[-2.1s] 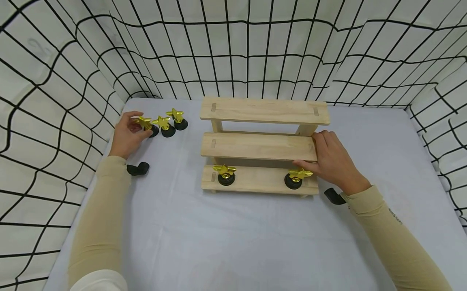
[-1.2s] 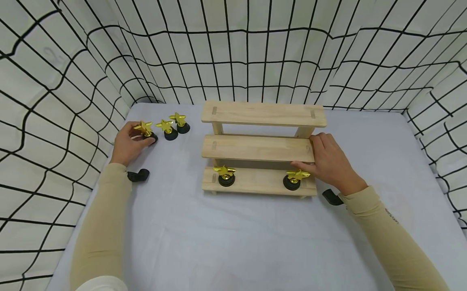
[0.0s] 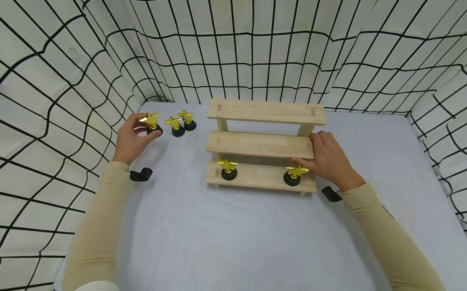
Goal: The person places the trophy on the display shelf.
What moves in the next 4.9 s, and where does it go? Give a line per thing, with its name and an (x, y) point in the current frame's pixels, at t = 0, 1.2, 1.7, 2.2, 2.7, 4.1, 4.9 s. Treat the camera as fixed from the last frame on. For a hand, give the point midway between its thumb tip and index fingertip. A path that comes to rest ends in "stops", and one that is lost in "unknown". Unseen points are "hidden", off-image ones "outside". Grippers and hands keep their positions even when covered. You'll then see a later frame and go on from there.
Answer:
gold star trophy with black base: (153, 124) (175, 115) (193, 115) (212, 115) (234, 118) (274, 130) (291, 138)
left hand: (148, 125) (170, 116) (187, 116) (206, 118) (228, 121) (271, 130) (286, 139)

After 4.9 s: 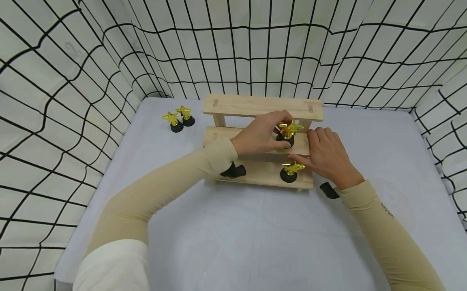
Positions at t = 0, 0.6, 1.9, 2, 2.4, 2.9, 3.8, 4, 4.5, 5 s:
left hand: (282, 136) (287, 140) (275, 134) (272, 132) (256, 122) (235, 110) (195, 95) (189, 93) (172, 94) (159, 98)

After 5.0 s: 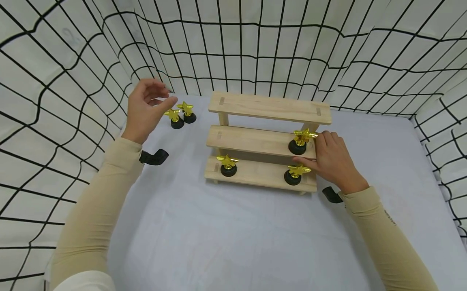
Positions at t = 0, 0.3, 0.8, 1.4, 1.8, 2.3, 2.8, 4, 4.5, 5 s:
gold star trophy with black base: (175, 119) (175, 119) (175, 119) (176, 118) (175, 119) (175, 124) (175, 124) (175, 117) (177, 112) (183, 112)
left hand: (164, 94) (160, 100) (162, 108) (169, 116) (168, 117) (171, 123) (168, 125) (169, 117) (173, 113) (178, 113)

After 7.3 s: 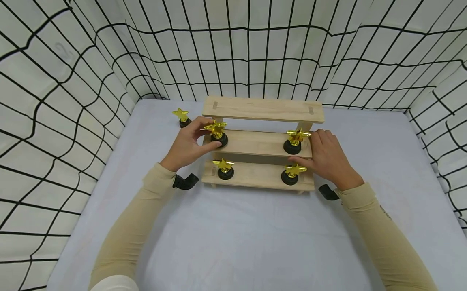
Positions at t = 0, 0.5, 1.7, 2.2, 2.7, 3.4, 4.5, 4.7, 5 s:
left hand: (210, 135) (216, 135) (218, 135) (216, 134) (195, 126) (173, 117) (173, 114) (174, 115) (176, 116)

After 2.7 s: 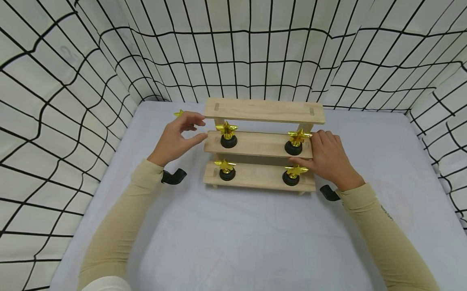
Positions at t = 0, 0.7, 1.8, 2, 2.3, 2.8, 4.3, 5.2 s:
left hand: (197, 127) (175, 119) (175, 116) (176, 116) (178, 118) (180, 121) (177, 123) (176, 117)

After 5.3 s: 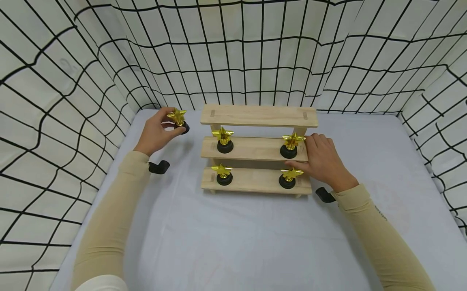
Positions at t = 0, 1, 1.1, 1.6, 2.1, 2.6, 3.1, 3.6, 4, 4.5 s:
gold star trophy with black base: (180, 122) (182, 103) (184, 101) (196, 97) (214, 94) (230, 95) (243, 99) (247, 102) (252, 104) (254, 105)
left hand: (173, 121) (175, 103) (177, 101) (190, 96) (208, 93) (225, 95) (237, 99) (242, 102) (247, 104) (250, 104)

